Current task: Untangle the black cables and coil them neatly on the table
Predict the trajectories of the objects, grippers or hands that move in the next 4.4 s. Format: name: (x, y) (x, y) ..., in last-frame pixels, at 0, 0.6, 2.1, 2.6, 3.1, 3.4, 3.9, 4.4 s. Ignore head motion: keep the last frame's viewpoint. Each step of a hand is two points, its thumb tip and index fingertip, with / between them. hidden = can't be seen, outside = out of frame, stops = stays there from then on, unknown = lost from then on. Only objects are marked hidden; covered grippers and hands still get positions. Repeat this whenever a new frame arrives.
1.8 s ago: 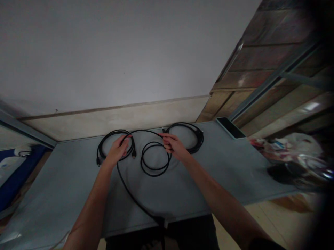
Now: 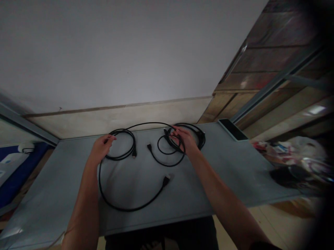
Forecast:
long black cable: (146, 124) (150, 120) (143, 135) (146, 140) (153, 149) (154, 152) (145, 136) (143, 130)
left hand: (115, 137)/(116, 139) (136, 141)/(136, 137) unknown
right hand: (175, 131)/(173, 127) (171, 130)/(172, 132) (176, 139)/(177, 142) unknown

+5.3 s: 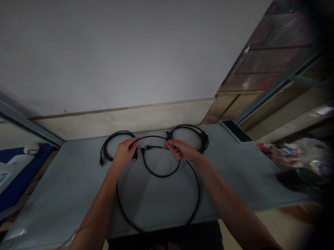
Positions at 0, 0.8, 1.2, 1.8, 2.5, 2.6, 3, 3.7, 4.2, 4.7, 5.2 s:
long black cable: (149, 137) (141, 132) (145, 133) (146, 134) (144, 130) (145, 130) (146, 130) (144, 118) (144, 142) (153, 149) (150, 151)
right hand: (169, 142)/(166, 148) (188, 136)/(186, 137) (191, 142)/(188, 142) (180, 157)/(181, 154) (169, 149)/(171, 150) (169, 149)/(171, 151) (169, 142)/(170, 144) (181, 134)/(174, 131) (184, 156)/(177, 160) (168, 150)/(169, 153) (169, 155)/(173, 160)

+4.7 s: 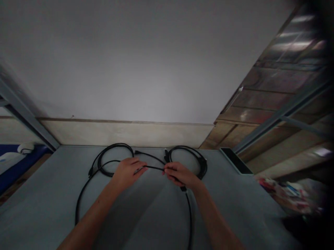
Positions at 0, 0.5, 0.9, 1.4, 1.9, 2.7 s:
long black cable: (149, 167) (145, 168) (141, 161) (141, 154) (143, 151) (144, 145)
left hand: (144, 168)/(145, 166) (138, 166)/(134, 168) (130, 159)/(128, 161) (117, 154)/(116, 154) (117, 156)/(115, 158) (140, 162)/(142, 163)
right hand: (164, 169)/(164, 174) (164, 176)/(167, 182) (173, 167)/(177, 173) (183, 157)/(185, 163) (196, 147)/(197, 155) (168, 161)/(165, 165)

